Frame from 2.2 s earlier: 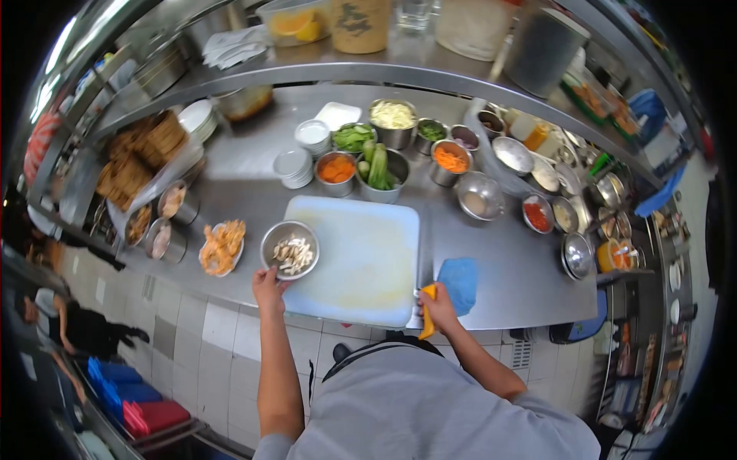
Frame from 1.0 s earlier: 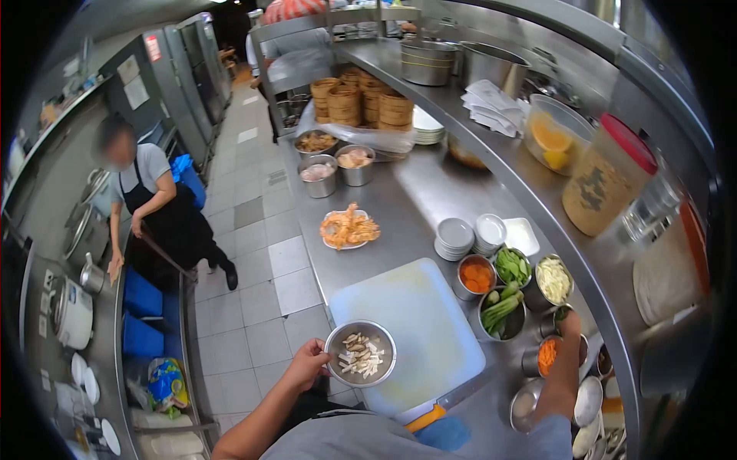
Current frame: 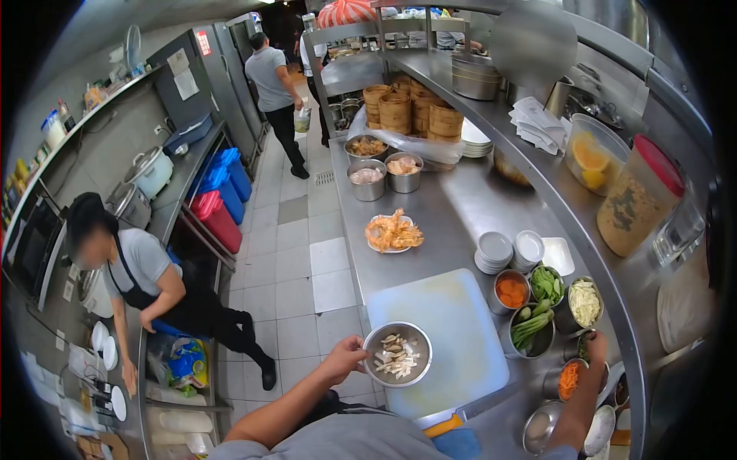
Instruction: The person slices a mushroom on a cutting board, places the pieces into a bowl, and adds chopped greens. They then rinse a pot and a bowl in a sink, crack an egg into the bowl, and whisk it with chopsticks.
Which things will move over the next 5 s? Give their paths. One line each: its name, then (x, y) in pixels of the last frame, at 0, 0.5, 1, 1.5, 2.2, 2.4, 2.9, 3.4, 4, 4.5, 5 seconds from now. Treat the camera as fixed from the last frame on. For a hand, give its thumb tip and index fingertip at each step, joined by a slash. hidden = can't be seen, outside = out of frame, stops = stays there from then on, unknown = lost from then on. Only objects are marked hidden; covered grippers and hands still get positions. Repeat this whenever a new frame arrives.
steel bowl with sliced mushrooms: (397, 354) (395, 356) (467, 373) (465, 383) (460, 377) (449, 371) (443, 371) (450, 406) outside outside hidden
pinch of chopped greens: hidden hidden (557, 362) (457, 393) (455, 386) (446, 379) (441, 379) (440, 416) outside outside hidden
left hand: (371, 349)/(367, 346) (373, 351)/(373, 344) (449, 363)/(446, 359) (454, 375)/(451, 369) (447, 367)/(444, 363) (434, 362)/(430, 358) (429, 363)/(426, 358) (440, 402)/(442, 396) outside outside unknown
right hand: (590, 337)/(591, 334) (595, 343)/(596, 342) (563, 359)/(562, 351) (488, 385)/(484, 380) (594, 348)/(597, 342) (589, 350)/(591, 344) (596, 347)/(596, 349) (473, 426)/(475, 426) outside outside unknown

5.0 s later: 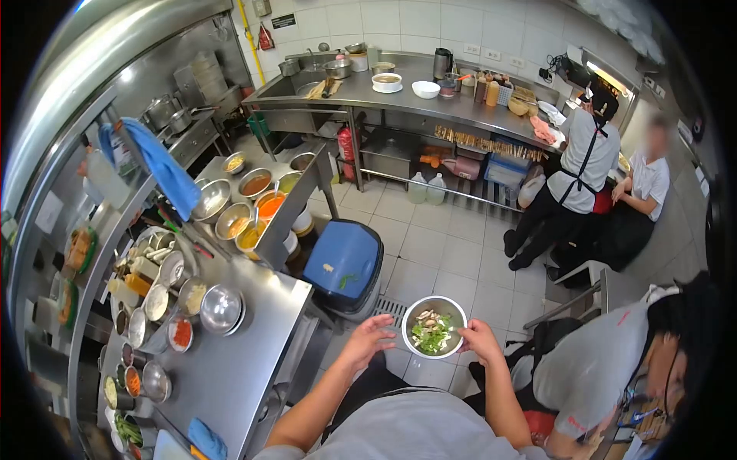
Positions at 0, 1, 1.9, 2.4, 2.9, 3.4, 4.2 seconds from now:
steel bowl with sliced mushrooms: (434, 327) (341, 121) (233, 170) stops
pinch of chopped greens: (432, 338) (340, 127) (236, 170) stops
left hand: (386, 327)/(388, 316) (291, 152)/(280, 150) (274, 152)/(267, 154) (280, 151)/(273, 154) (421, 269)/(420, 274) (448, 323)/(444, 332) (418, 358)/(409, 362)
right hand: (459, 326)/(463, 329) (353, 113)/(353, 115) (251, 149)/(252, 152) (329, 164)/(327, 166) (361, 206)/(359, 207) (343, 274)/(338, 278) (387, 230)/(392, 229)

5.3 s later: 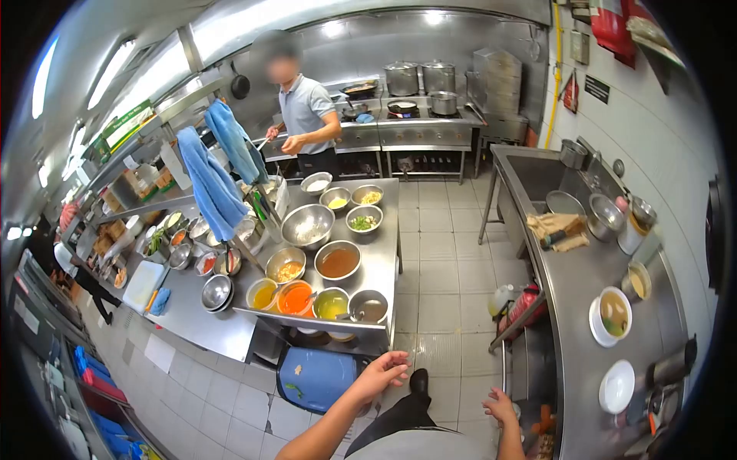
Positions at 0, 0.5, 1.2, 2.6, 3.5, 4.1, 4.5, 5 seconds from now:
small shiny steel bowl: hidden hidden hidden hidden (561, 219) (573, 190) (555, 168) (561, 170)
left hand: (405, 365)/(408, 355) (434, 235)/(436, 232) (475, 88)/(470, 84) (521, 160)/(524, 157) (524, 163)/(527, 160) (529, 163)/(531, 161) (547, 175)/(548, 178) (553, 166)/(552, 166)
right hand: (485, 401)/(494, 385) (518, 260)/(519, 258) (555, 178)/(557, 180) (561, 231)/(565, 233) (567, 224)/(569, 226) (578, 195)/(581, 194) (561, 168)/(564, 170) (576, 169)/(578, 174)

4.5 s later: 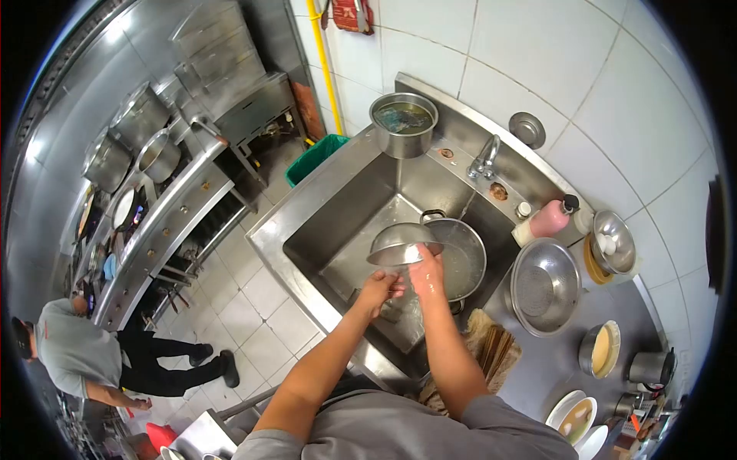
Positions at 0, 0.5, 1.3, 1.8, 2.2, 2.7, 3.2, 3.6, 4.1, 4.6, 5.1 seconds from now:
small shiny steel bowl: (404, 245) (416, 230) (470, 212) (438, 218) (420, 239) (407, 255) (320, 312) (248, 431) outside hidden outside
left hand: (394, 272)/(397, 271) (397, 240)/(392, 230) (453, 214)/(446, 205) (427, 217)/(429, 212) (422, 235)/(431, 240) (386, 257)/(388, 247) (314, 322)/(310, 291) (237, 446)/(220, 429) outside unknown
right hand: (421, 243)/(426, 231) (453, 212)/(454, 208) (460, 199)/(458, 197) (472, 176)/(469, 179) (446, 196)/(445, 191) (470, 165)/(478, 160) (367, 284)/(363, 267) (253, 417)/(238, 392) outside outside unknown

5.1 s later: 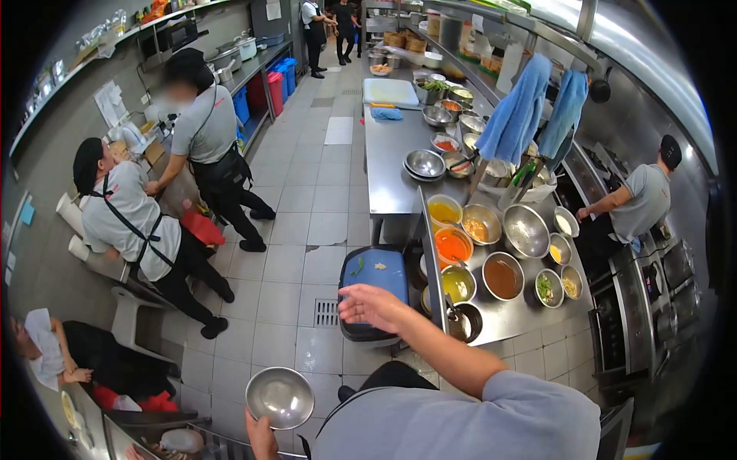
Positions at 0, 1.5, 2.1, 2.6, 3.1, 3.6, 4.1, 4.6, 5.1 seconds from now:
small shiny steel bowl: (280, 398) (242, 146) (290, 120) (308, 118) (322, 110) (341, 123) (355, 137) (369, 145) (362, 141)
white egg: hidden hidden hidden hidden (349, 146) (353, 161) (417, 176) (405, 161) (367, 143)
left hand: (269, 415)/(257, 394) (232, 148)/(236, 148) (281, 118)/(285, 119) (300, 114)/(300, 117) (314, 106)/(320, 109) (334, 116)/(342, 121) (352, 129)/(361, 137) (368, 137)/(379, 145) (361, 133)/(372, 140)
right hand: (348, 302)/(339, 291) (328, 158)/(344, 159) (368, 130)/(377, 137) (378, 139)/(384, 146) (355, 145)/(353, 147) (356, 156)/(362, 164) (419, 172)/(429, 174) (405, 154)/(416, 161) (363, 144)/(374, 138)

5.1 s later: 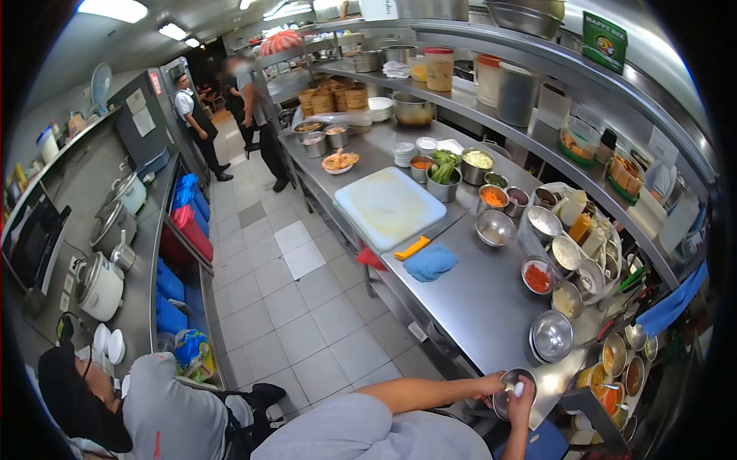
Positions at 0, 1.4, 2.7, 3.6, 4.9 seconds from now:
small shiny steel bowl: (512, 393) (507, 378) (531, 386) (486, 397) (475, 406)
white egg: (519, 390) (508, 369) (554, 442) (519, 458) hidden
left hand: (507, 385)/(513, 374) (496, 371)/(502, 357) (517, 381)/(525, 377) (480, 404)/(479, 392) (467, 414)/(465, 401)
right hand: (511, 393)/(522, 376) (502, 370)/(511, 357) (568, 443)/(566, 438) outside (516, 454)/(522, 450)

